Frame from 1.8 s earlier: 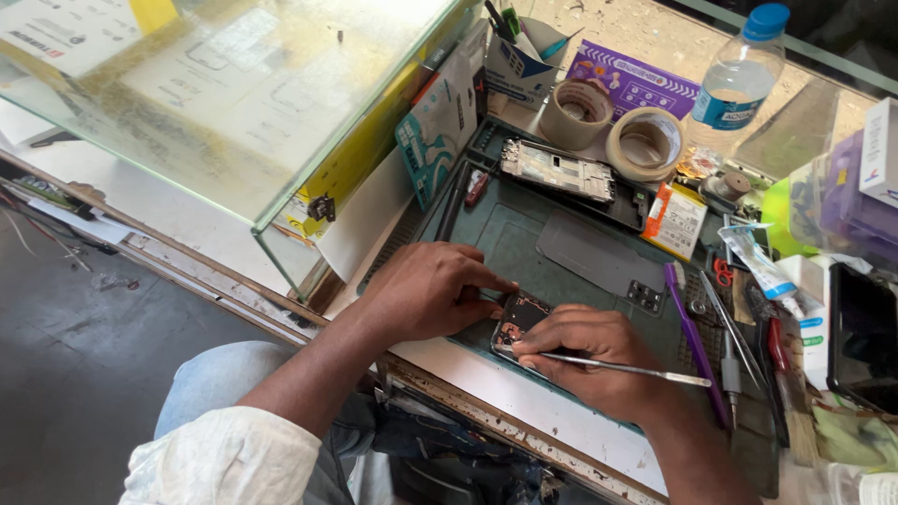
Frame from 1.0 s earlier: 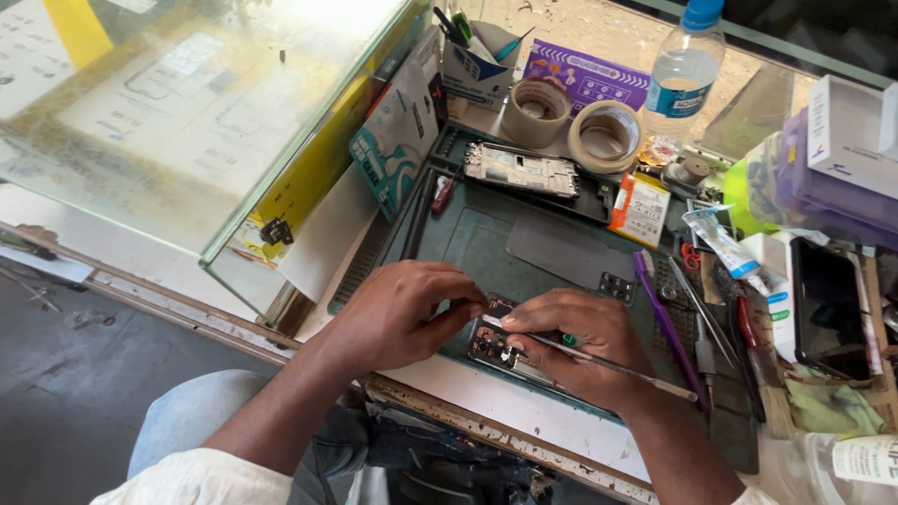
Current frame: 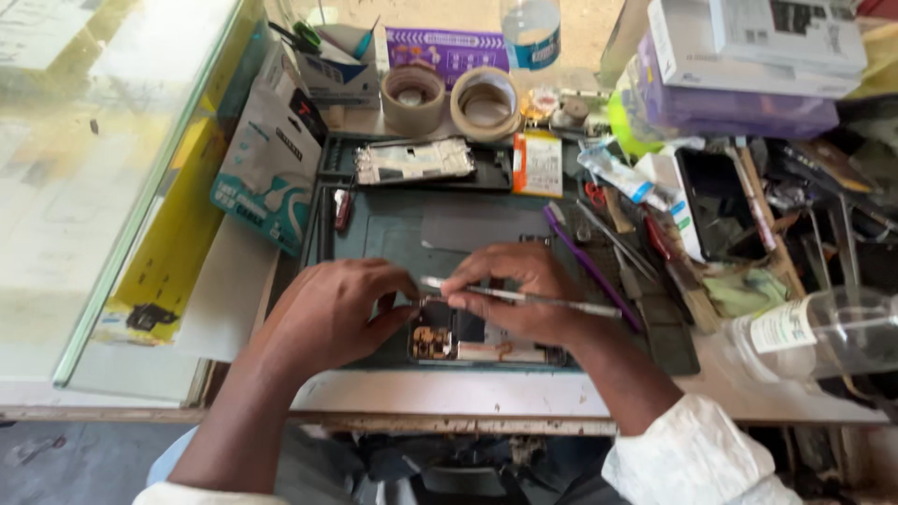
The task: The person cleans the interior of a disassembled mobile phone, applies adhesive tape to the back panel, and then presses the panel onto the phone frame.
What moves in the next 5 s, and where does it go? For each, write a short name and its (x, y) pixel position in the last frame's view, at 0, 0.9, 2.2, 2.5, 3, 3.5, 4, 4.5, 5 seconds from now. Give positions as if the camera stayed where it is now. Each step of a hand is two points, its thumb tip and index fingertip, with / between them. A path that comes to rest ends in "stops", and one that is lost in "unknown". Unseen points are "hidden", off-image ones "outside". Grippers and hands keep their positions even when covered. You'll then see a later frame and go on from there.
thin metal pry tool: (522, 297) (517, 318) (510, 333) (558, 316) (570, 310) (577, 312) (569, 310) (547, 322) (548, 319)
opened phone with exposed battery: (488, 335) (488, 335) (470, 332) (481, 329) (485, 329) (485, 331) (483, 330) stops
left hand: (408, 316)/(414, 296) (393, 314)/(402, 289) (394, 328)/(403, 296) (394, 334)/(414, 292) (397, 331)/(415, 293) (397, 346)/(420, 289) stops
right hand: (454, 307)/(448, 294) (461, 341)/(448, 330) (468, 363)/(450, 354) (508, 360)/(496, 354) (520, 359)/(506, 353) (529, 360)/(522, 357) (515, 358)/(505, 352) (497, 357)/(482, 350) (489, 356)/(472, 350)

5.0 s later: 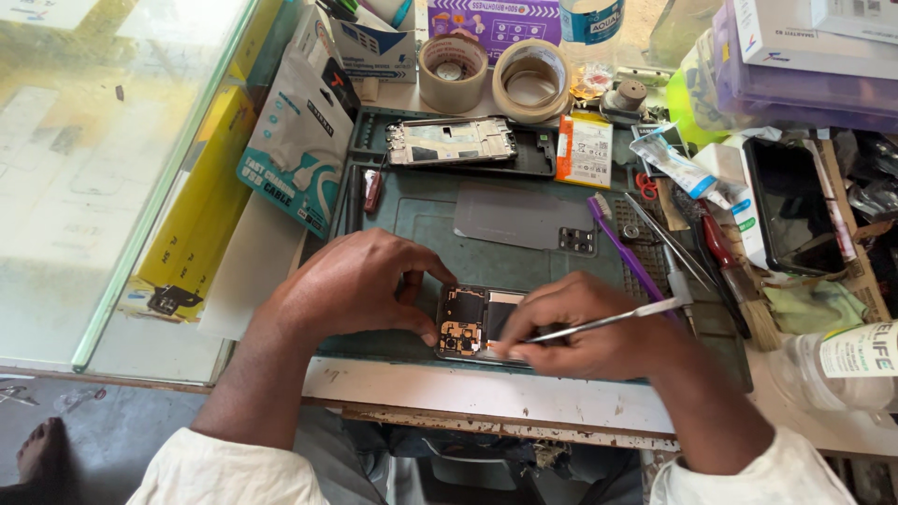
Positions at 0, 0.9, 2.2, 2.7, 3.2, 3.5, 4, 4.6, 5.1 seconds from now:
thin metal pry tool: (589, 325) (558, 344) (600, 273) (603, 277) (587, 293) (585, 293) (670, 271) (672, 273) (687, 271)
left hand: (425, 341)/(451, 282) (423, 324)/(445, 286) (442, 273)/(430, 265) (413, 357)/(433, 289) (412, 348)/(427, 291) (420, 347)/(430, 286) (425, 363)/(453, 285) (436, 365)/(455, 285) (433, 363)/(453, 286)
right hand: (523, 360)/(504, 352) (494, 369)/(476, 355) (537, 277)/(524, 271) (549, 299)/(540, 286) (521, 304)/(518, 289) (520, 301)/(515, 289) (609, 300)/(598, 283) (606, 306)/(608, 289) (615, 310)/(617, 299)

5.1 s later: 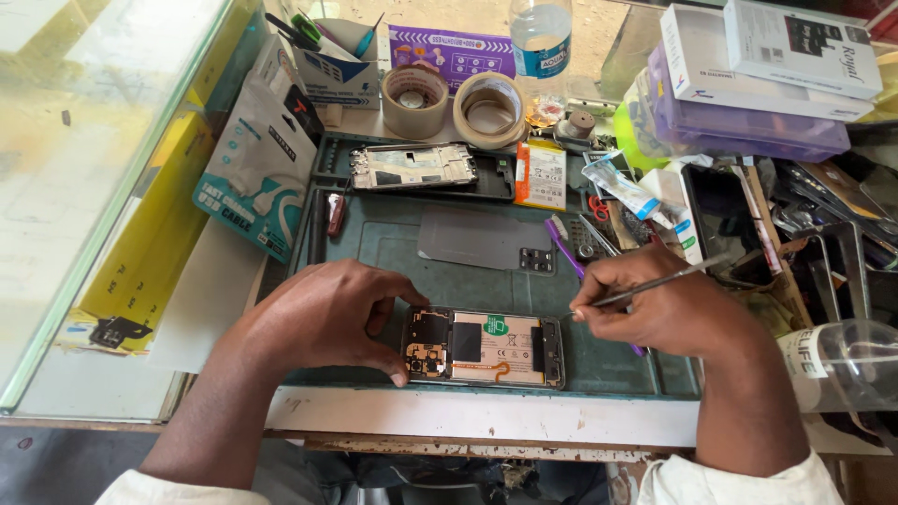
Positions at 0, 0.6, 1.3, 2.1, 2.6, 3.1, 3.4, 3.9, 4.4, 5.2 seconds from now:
thin metal pry tool: (645, 286) (648, 287) (606, 265) (592, 259) (601, 244) (587, 271) (604, 246) (604, 278) (619, 289) (595, 289)
right hand: (581, 326)/(582, 314) (579, 327)/(576, 310) (578, 302)/(579, 303) (570, 310)/(564, 313) (572, 292)/(567, 294) (572, 300)/(566, 296) (570, 297)/(563, 292) (567, 314)/(552, 304) (579, 315)/(561, 314) (578, 316)/(555, 306)

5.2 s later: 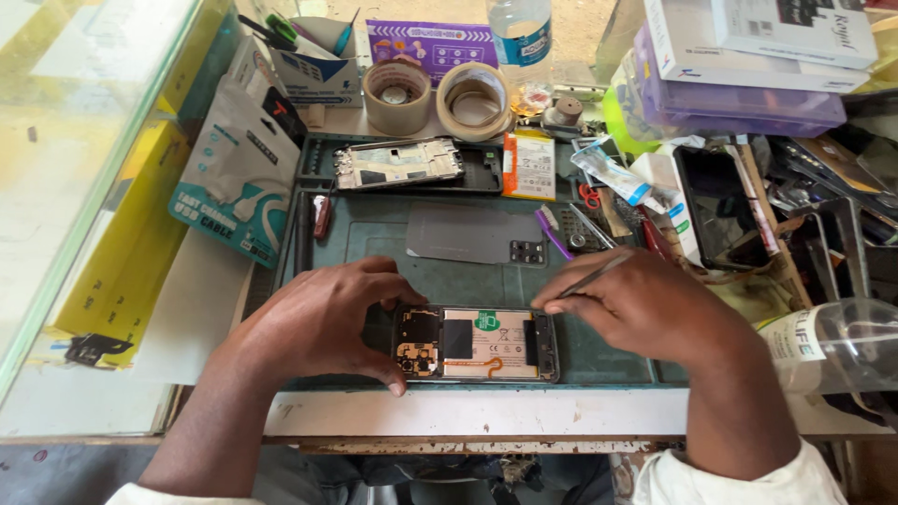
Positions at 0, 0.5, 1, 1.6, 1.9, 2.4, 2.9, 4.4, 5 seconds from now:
thin metal pry tool: (586, 281) (608, 281) (606, 262) (592, 279) (588, 270) (569, 272) (567, 269) (563, 235) (562, 231)
right hand: (570, 309)/(547, 300) (569, 314)/(545, 302) (563, 298)/(548, 304) (537, 311)/(523, 303) (557, 308)/(541, 298) (550, 306)/(541, 297) (548, 310)/(544, 300) (543, 284)/(549, 289) (546, 282)/(553, 289)

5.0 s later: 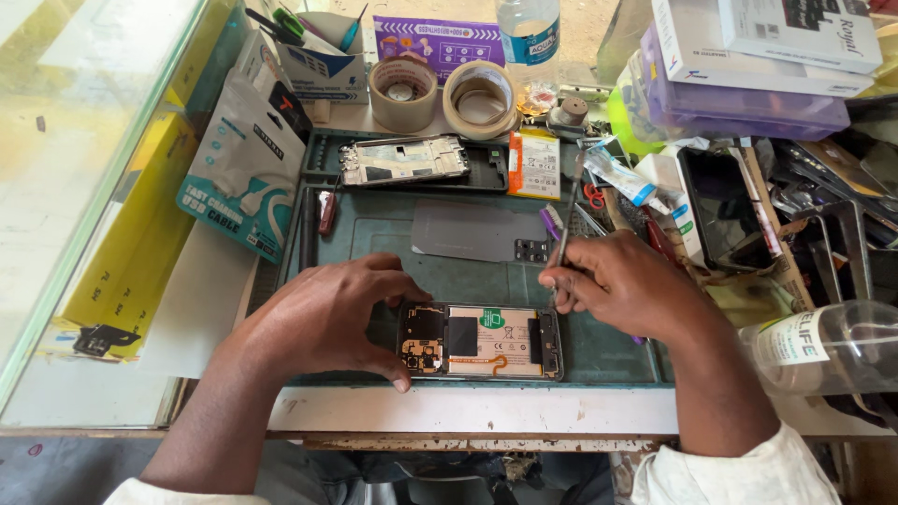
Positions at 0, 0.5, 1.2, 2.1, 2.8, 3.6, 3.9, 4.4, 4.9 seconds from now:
thin metal pry tool: (567, 230) (576, 229) (560, 251) (557, 242) (551, 267) (551, 292) (548, 318) (539, 306) (540, 292)
right hand: (551, 280)/(557, 287) (551, 279)/(554, 283) (551, 289)/(557, 288) (545, 280)/(557, 286) (553, 325)/(552, 329) (554, 348)/(546, 351) (548, 353)/(548, 358) (535, 351)/(534, 360) (530, 356)/(530, 359)

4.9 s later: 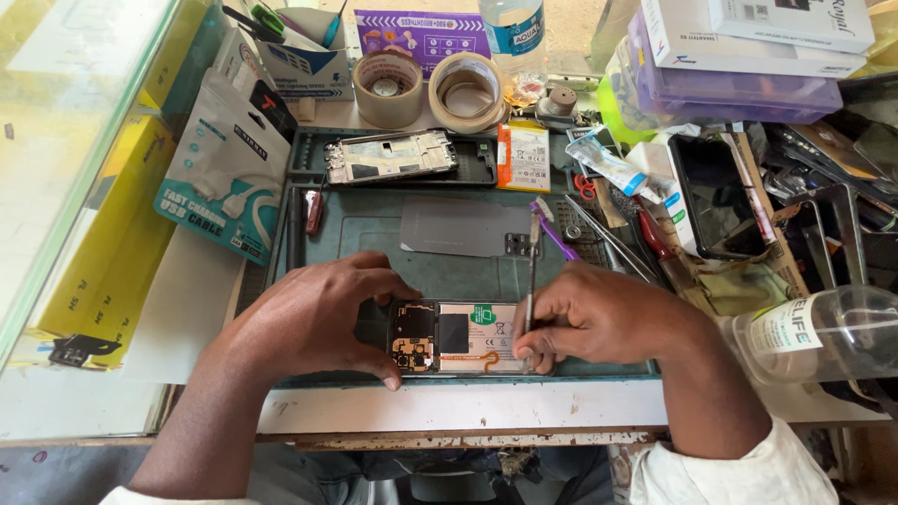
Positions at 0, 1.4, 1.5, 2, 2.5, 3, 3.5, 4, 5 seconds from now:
thin metal pry tool: (532, 288) (528, 288) (522, 295) (548, 279) (570, 251) (623, 222) (660, 291) (637, 351) (604, 366)
opened phone with exposed battery: (473, 338) (474, 339) (474, 338) (471, 341) (473, 337) (472, 328) (475, 293) stops
left hand: (397, 392)/(414, 302) (396, 392)/(416, 301) (395, 402)/(419, 299) (391, 401)/(411, 305) (394, 393)/(415, 300) (414, 378)/(434, 297) (424, 295)/(414, 300) (426, 289)/(418, 293) (447, 320)/(429, 311)
right hand: (524, 352)/(523, 356) (528, 349)/(527, 353) (528, 354)/(539, 357) (541, 346)/(541, 347) (542, 323)/(540, 320) (558, 259)/(549, 245) (575, 259)/(571, 247) (571, 304)/(583, 292) (546, 309)/(562, 314)

